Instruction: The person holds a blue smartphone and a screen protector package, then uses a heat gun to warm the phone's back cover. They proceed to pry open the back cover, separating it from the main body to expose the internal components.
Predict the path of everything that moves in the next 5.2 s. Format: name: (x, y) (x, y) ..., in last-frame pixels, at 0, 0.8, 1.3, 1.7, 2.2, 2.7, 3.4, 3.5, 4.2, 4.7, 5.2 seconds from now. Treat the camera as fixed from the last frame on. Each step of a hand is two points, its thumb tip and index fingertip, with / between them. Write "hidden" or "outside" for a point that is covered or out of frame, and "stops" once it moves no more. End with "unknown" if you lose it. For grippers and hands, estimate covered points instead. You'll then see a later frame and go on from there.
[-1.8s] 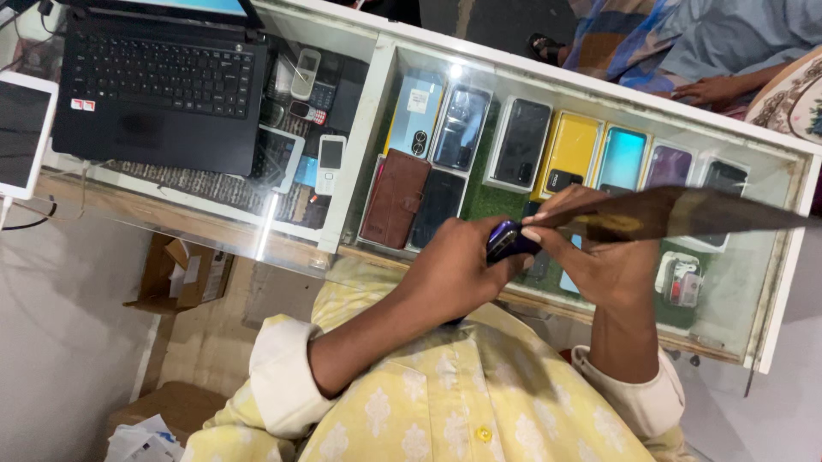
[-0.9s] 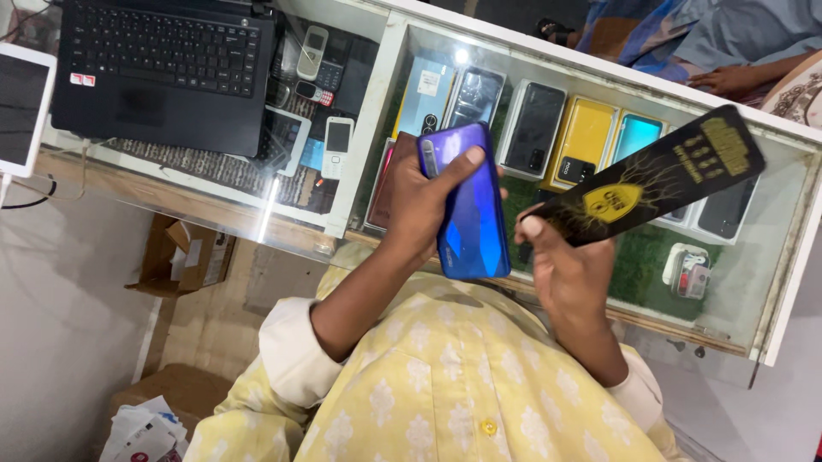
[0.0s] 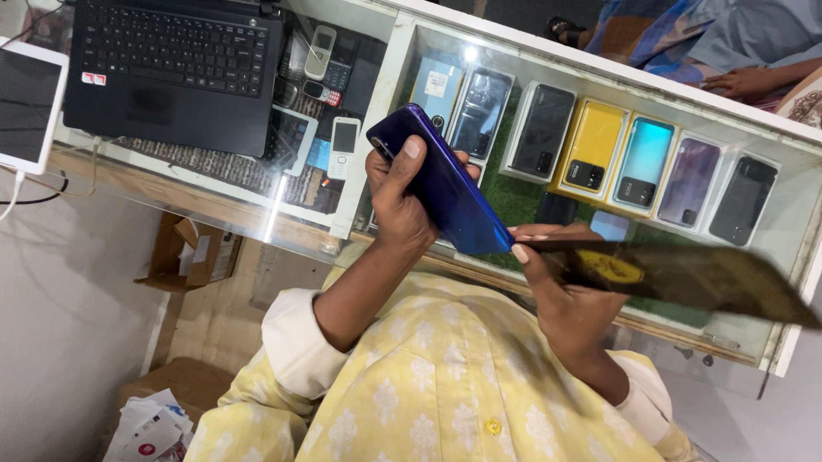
blue smartphone: (442, 181) (460, 180) (462, 169) (472, 256) (482, 275) (514, 277) (510, 290) (508, 287) (484, 265) (456, 278) (453, 293)
black and yellow screen protector card: (661, 275) (685, 287) (624, 188) (645, 161) (732, 238) (613, 369) (632, 390) (679, 388) (617, 130) (565, 158) (502, 188)
left hand: (413, 140)/(433, 134) (417, 130)/(444, 128) (405, 137)/(445, 115) (384, 169)/(474, 220) (522, 255)/(534, 196) (536, 292)/(561, 245) (518, 305)/(551, 262) (528, 300)/(556, 254) (530, 251)/(523, 245) (506, 275)/(508, 266) (501, 303)/(471, 287)
right hand: (518, 245)/(531, 236) (544, 249)/(573, 241) (518, 220)/(535, 206) (539, 233)/(564, 203) (610, 225)/(620, 211) (562, 303)/(589, 276) (571, 296)/(578, 285) (561, 279)/(571, 273) (544, 214)/(556, 194) (522, 233)/(532, 217) (515, 259)/(510, 226)

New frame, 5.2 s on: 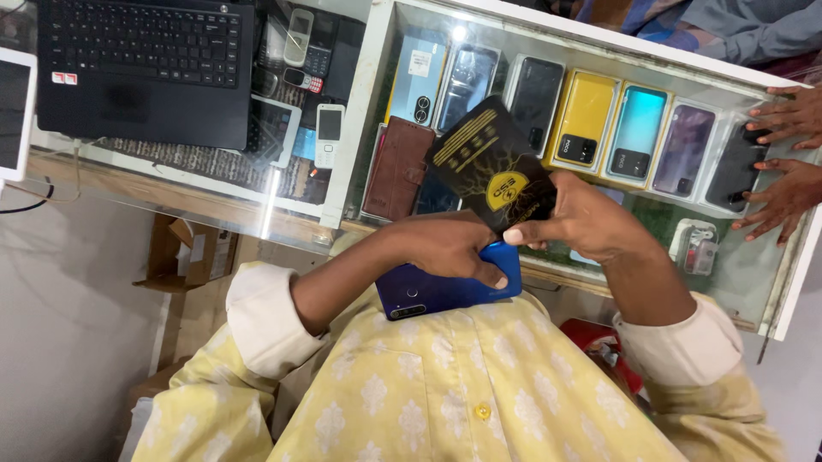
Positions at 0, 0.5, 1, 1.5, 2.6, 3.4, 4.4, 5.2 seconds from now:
blue smartphone: (448, 277) (446, 279) (443, 276) (437, 291) (444, 286) (445, 288) (450, 284) (452, 290)
black and yellow screen protector card: (492, 167) (497, 173) (496, 150) (457, 199) (464, 183) (508, 170) (481, 168) (472, 186)
left hand: (497, 284)/(466, 270) (493, 287)/(465, 267) (491, 286)/(484, 266) (478, 309)/(467, 290) (466, 296)/(459, 284) (466, 300)/(470, 289) (471, 296)/(471, 285) (473, 303)/(472, 295)
right hand: (507, 239)/(502, 206) (514, 242)/(516, 220) (514, 237)/(507, 207) (495, 257)/(513, 238) (496, 251)/(516, 235) (506, 255)/(502, 223) (499, 253)/(501, 236) (490, 261)/(482, 236)

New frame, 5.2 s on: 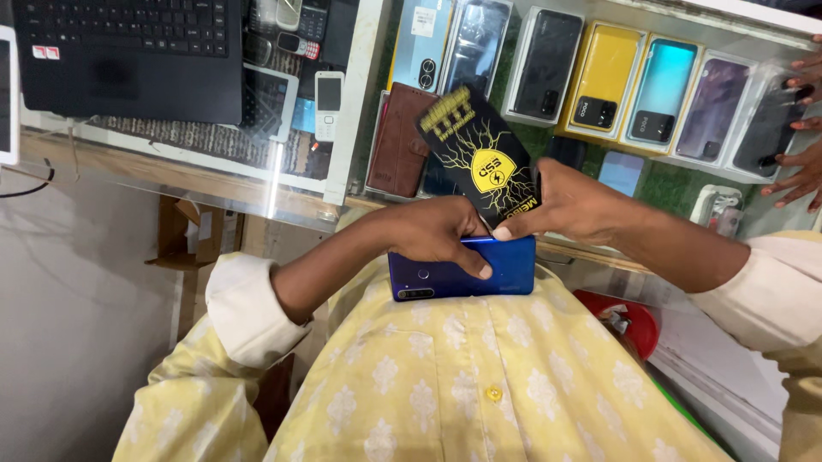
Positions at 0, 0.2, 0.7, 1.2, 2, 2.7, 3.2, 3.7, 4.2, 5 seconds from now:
black and yellow screen protector card: (482, 157) (468, 156) (489, 128) (553, 133) (525, 136) (501, 153) (495, 159) (495, 158) (472, 175) (501, 134)
left hand: (484, 280)/(482, 271) (481, 279)/(480, 267) (480, 270)/(473, 262) (472, 264)/(478, 252) (473, 274)/(481, 259) (476, 279)/(470, 266) (477, 279)/(476, 267) (479, 279)/(476, 266) (480, 288)/(477, 274) (476, 269)/(469, 255)
right hand: (501, 237)/(492, 210) (499, 237)/(492, 219) (501, 220)/(496, 186) (523, 219)/(529, 189) (523, 222)/(527, 221) (512, 233)/(514, 218) (505, 233)/(518, 225) (518, 235)/(518, 218) (496, 243)/(514, 238) (508, 215)/(511, 214)

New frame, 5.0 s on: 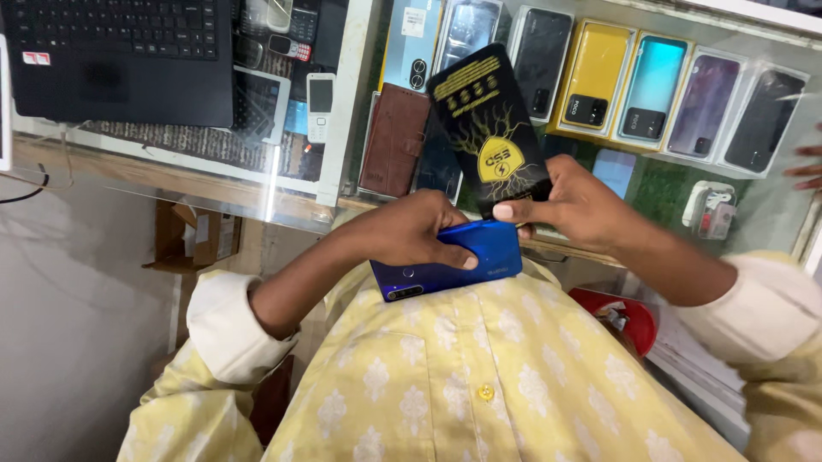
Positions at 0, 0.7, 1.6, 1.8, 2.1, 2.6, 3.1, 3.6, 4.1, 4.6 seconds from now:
blue smartphone: (447, 261) (436, 248) (482, 222) (478, 222) (483, 217) (483, 223) (466, 217) (479, 210) (470, 219) (474, 227)
black and yellow screen protector card: (492, 133) (542, 125) (599, 69) (562, 58) (545, 53) (562, 64) (611, 77) (585, 41) (588, 84) (583, 84)
left hand: (468, 269)/(462, 255) (458, 253)/(465, 239) (499, 219)/(508, 144) (511, 232)/(491, 146) (520, 218)/(490, 142) (516, 221)/(481, 154) (505, 211)/(451, 145) (521, 182)/(443, 129) (502, 188)/(471, 141) (505, 203)/(484, 142)
right hand: (500, 215)/(503, 214) (502, 199)/(504, 188) (538, 172)/(549, 133) (522, 165)/(532, 124) (512, 164)/(522, 130) (521, 173)/(531, 129) (521, 178)/(537, 162) (514, 137)/(530, 110) (500, 158)/(514, 138) (508, 168)/(520, 134)

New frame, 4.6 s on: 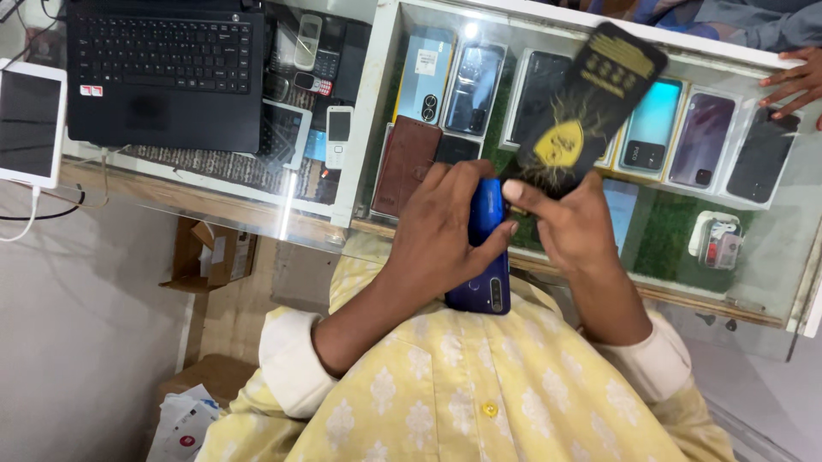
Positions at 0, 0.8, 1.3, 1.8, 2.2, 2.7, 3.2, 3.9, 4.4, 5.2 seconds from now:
blue smartphone: (479, 245) (480, 244) (479, 248) (479, 262) (476, 264) (478, 259) (479, 250) (478, 257) stops
black and yellow screen protector card: (581, 115) (591, 139) (594, 130) (595, 153) (587, 177) (584, 165) (588, 173) (579, 193) (567, 185) (563, 205)
left hand: (509, 223)/(488, 166) (506, 222)/(483, 174) (506, 218)/(488, 176) (491, 231)/(494, 193) (482, 237)/(487, 196) (493, 249)/(489, 189) (484, 235)/(484, 183) (496, 232)/(488, 190) (503, 222)/(481, 192) (494, 225)/(475, 189)
right hand: (512, 192)/(524, 161) (504, 189)/(520, 175) (511, 191)/(525, 173) (513, 213)/(530, 188) (516, 236)/(526, 210) (507, 222)/(523, 198) (516, 229)/(529, 207) (512, 245)/(519, 232) (503, 246)/(508, 244) (497, 266)/(503, 267)

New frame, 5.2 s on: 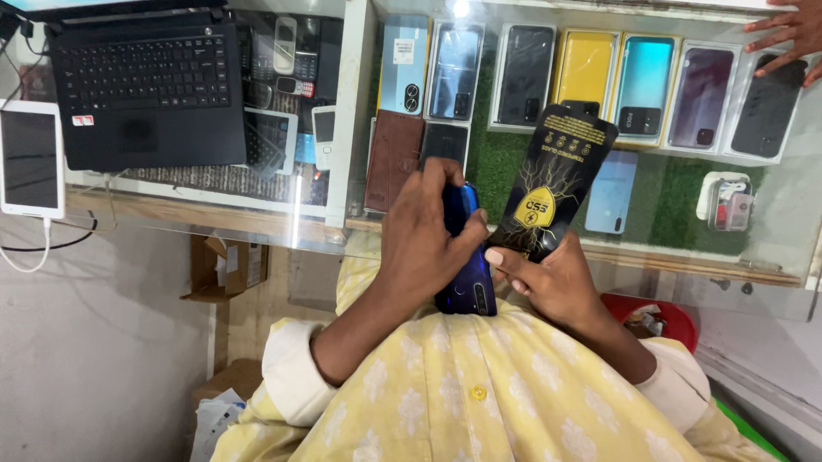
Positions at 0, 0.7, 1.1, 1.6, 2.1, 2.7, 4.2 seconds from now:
blue smartphone: (465, 249) (466, 239) (470, 243) (474, 240) (480, 243) (490, 245) (457, 232)
black and yellow screen protector card: (552, 184) (561, 174) (651, 104) (608, 96) (545, 90) (536, 94) (560, 110)
left hand: (480, 212)/(457, 177) (478, 198)/(449, 170) (495, 206)/(471, 170) (500, 209)/(475, 173) (508, 215)/(469, 148) (527, 239)/(461, 155) (487, 166)/(437, 171)
right hand: (490, 252)/(497, 252) (494, 234)/(503, 230) (548, 171)/(553, 166) (514, 175)/(522, 173) (512, 179)/(512, 165) (520, 177)/(524, 163) (497, 186)/(504, 173)

